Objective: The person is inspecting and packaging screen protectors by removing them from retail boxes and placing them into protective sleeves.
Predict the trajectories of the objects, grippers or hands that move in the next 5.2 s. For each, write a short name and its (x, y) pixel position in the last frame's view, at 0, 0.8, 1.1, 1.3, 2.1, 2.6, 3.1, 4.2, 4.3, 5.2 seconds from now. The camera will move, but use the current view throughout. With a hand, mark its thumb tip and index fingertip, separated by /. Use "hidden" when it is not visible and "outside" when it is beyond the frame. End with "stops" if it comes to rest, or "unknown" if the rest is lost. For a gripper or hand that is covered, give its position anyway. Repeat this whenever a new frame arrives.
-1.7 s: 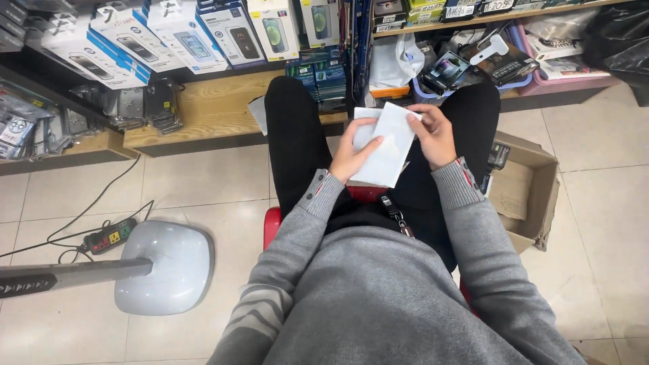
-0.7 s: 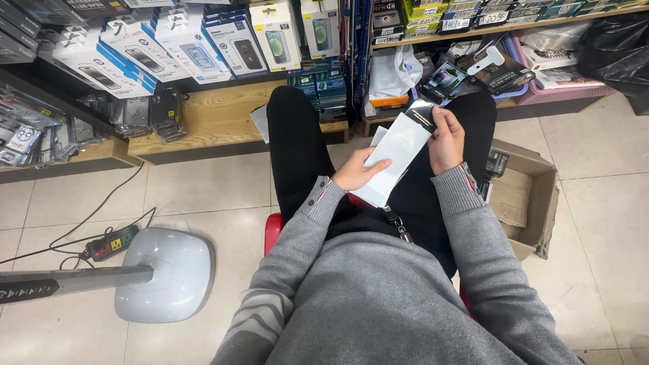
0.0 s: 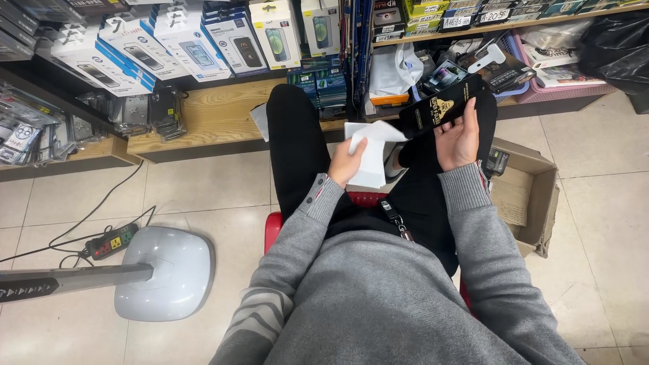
black screen protector with gold logo: (439, 105) (410, 122) (403, 121) (401, 117) (397, 113) (407, 124) (398, 114) (407, 126) stops
left hand: (366, 138)/(367, 143) (388, 147)/(388, 155) (386, 143)/(388, 152) (383, 140)/(385, 149) (382, 138)/(383, 147) (387, 146)/(387, 155) (380, 138)/(382, 147) (386, 147)/(388, 156) stops
right hand: (473, 96)/(461, 105) (431, 109)/(427, 105) (424, 112)/(427, 85) (406, 121)/(402, 96) (406, 120)/(393, 113) (428, 109)/(434, 84) (389, 141)/(381, 122) (415, 116)/(416, 92) (404, 124)/(402, 100) (427, 111)/(409, 99)

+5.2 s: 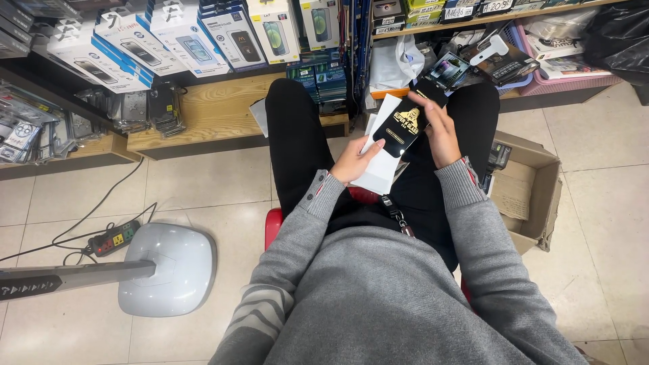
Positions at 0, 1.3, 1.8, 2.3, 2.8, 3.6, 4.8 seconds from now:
stack of white sleeves: (375, 160) (372, 154) (374, 156) (371, 150) (367, 146) (374, 158) (369, 148)
white paper sleeve: (380, 140) (376, 132) (378, 137) (372, 127) (368, 125) (378, 139) (371, 126)
black screen protector with gold logo: (409, 119) (397, 106) (403, 112) (390, 101) (382, 95) (405, 116) (386, 97)
left hand: (386, 139)/(387, 149) (381, 131)/(383, 141) (385, 136)/(387, 145) (372, 125)/(377, 136) (366, 123)/(371, 131) (384, 137)/(387, 147) (368, 125)/(373, 133)
right hand: (428, 104)/(410, 92) (410, 117)/(395, 115) (434, 100)/(439, 78) (400, 121)/(398, 95) (388, 143)/(376, 134) (430, 100)/(438, 77) (388, 140)/(376, 134)

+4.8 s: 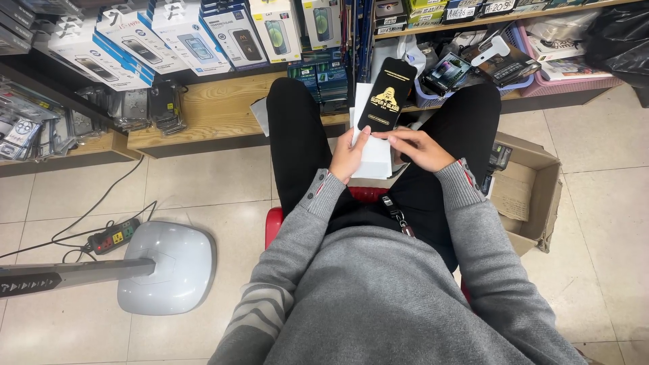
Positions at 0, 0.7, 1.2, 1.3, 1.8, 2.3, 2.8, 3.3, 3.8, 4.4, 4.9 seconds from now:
white paper sleeve: (372, 126) (380, 141) (379, 137) (378, 136) (378, 137) (380, 140) (375, 129) (374, 127) (379, 137) stops
black screen protector with gold logo: (387, 97) (408, 118) (404, 114) (402, 112) (405, 113) (408, 118) (393, 102) (390, 100) (405, 114) stops
left hand: (369, 125)/(374, 133) (386, 140)/(388, 150) (383, 137)/(387, 146) (383, 135)/(387, 145) (383, 136)/(386, 146) (386, 138)/(388, 148) (374, 128)/(379, 138) (372, 125)/(377, 135) (386, 136)/(388, 146) (382, 133)/(386, 143) (381, 134)/(385, 144)
right hand: (389, 140)/(377, 134) (434, 100)/(437, 78) (392, 127)/(389, 103) (390, 135)/(384, 113) (397, 126)/(386, 125) (438, 98)/(436, 77) (396, 125)/(389, 106) (393, 133)/(384, 139) (435, 100)/(440, 78) (388, 134)/(382, 111) (396, 127)/(384, 120)

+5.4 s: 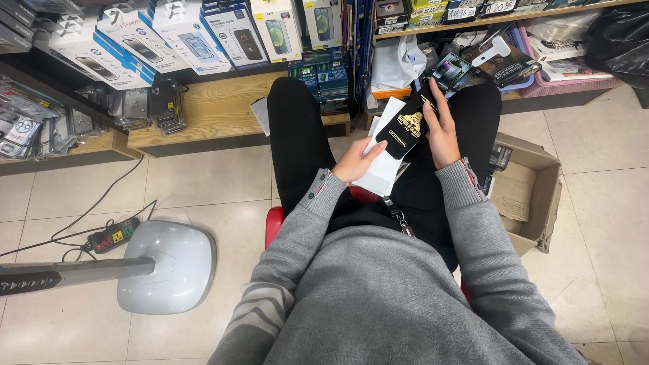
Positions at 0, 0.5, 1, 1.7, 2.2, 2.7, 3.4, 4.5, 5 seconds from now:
stack of white sleeves: (376, 161) (375, 156) (375, 155) (375, 154) (370, 147) (371, 147) (372, 151) (377, 158) (376, 157)
white paper sleeve: (382, 144) (379, 137) (379, 135) (378, 133) (372, 124) (373, 124) (384, 141) (384, 158) (385, 159)
black screen protector with gold logo: (411, 122) (404, 113) (402, 110) (399, 109) (385, 98) (386, 97) (400, 117) (428, 93) (406, 112)
left hand: (387, 142)/(391, 152) (383, 136)/(387, 145) (384, 133)/(388, 144) (384, 132)/(386, 144) (370, 122)/(374, 132) (371, 122)/(374, 133) (383, 126)/(385, 126) (385, 140)/(389, 141) (387, 139)/(391, 138)
right hand: (427, 104)/(432, 79) (389, 136)/(379, 121) (405, 120)/(391, 116) (417, 108)/(423, 82) (392, 141)/(382, 127) (424, 106)/(432, 85) (403, 122)/(402, 118) (427, 110)/(434, 97) (405, 117)/(403, 110)

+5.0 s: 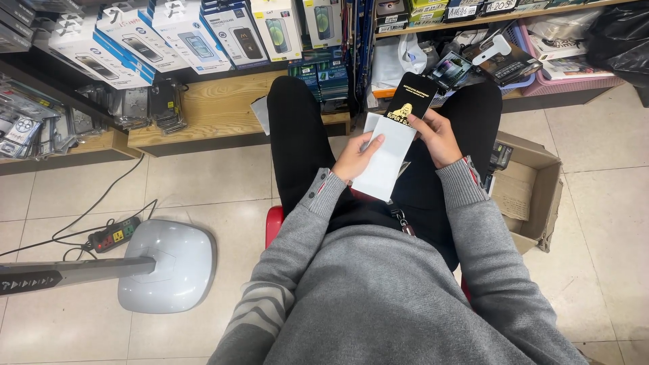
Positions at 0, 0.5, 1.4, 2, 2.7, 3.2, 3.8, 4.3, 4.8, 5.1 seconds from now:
white paper sleeve: (385, 158) (385, 163) (381, 160) (381, 158) (536, 116) (476, 215) (475, 206) hidden hidden hidden
black screen protector with gold logo: (407, 111) (410, 121) (389, 141) hidden hidden hidden hidden hidden hidden hidden
left hand: (388, 138)/(392, 137) (390, 143)/(395, 140) (385, 137)/(391, 135) (386, 138)/(390, 134) (374, 133)/(389, 136) (379, 130)/(393, 132) (379, 128)/(393, 130) (373, 135)/(384, 128) (386, 142)/(385, 126) (385, 141)/(381, 122)
right hand: (406, 116)/(404, 109) (429, 108)/(436, 89) (412, 112)/(407, 107) (403, 122)/(399, 122) (569, 135)/(571, 126) (483, 216)/(486, 214) (463, 211)/(466, 209) (496, 168)/(492, 165) (423, 104)/(422, 94) (403, 117)/(407, 111)

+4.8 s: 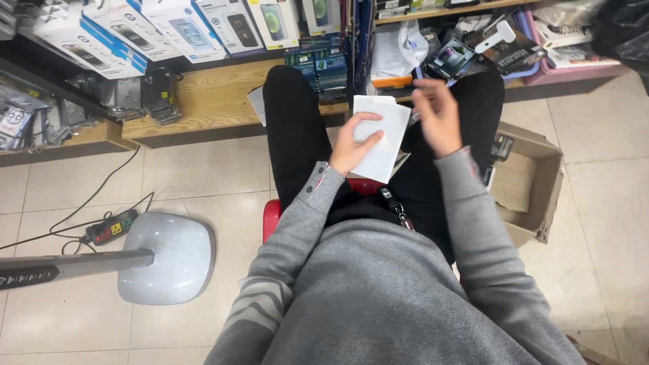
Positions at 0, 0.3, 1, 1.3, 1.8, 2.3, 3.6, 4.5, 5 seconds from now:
stack of white sleeves: (374, 137) (372, 137) (373, 146) (375, 148) (372, 146) (364, 142) (368, 138) (371, 144) (374, 150)
white paper sleeve: (382, 142) (380, 141) (384, 140) (389, 142) (388, 133) (371, 121) (370, 118) (374, 123) (379, 133)
black screen protector with gold logo: hidden hidden hidden (412, 103) (428, 96) (424, 96) (383, 87) (390, 90) (402, 104)
left hand: (381, 132)/(380, 116) (380, 131)/(376, 112) (389, 139)/(389, 135) (390, 141)/(389, 140) (383, 137)/(382, 137) (364, 118)/(371, 126) (370, 114)/(374, 130) (374, 116)/(379, 131) (379, 130)/(380, 145)
right hand: (418, 92)/(417, 82) (398, 106)/(402, 100) (408, 99)/(402, 104) (423, 92)/(419, 93) (449, 69)/(442, 80) (458, 72)/(443, 82) (384, 119)/(371, 106) (411, 95)/(394, 98) (430, 87)/(437, 64)

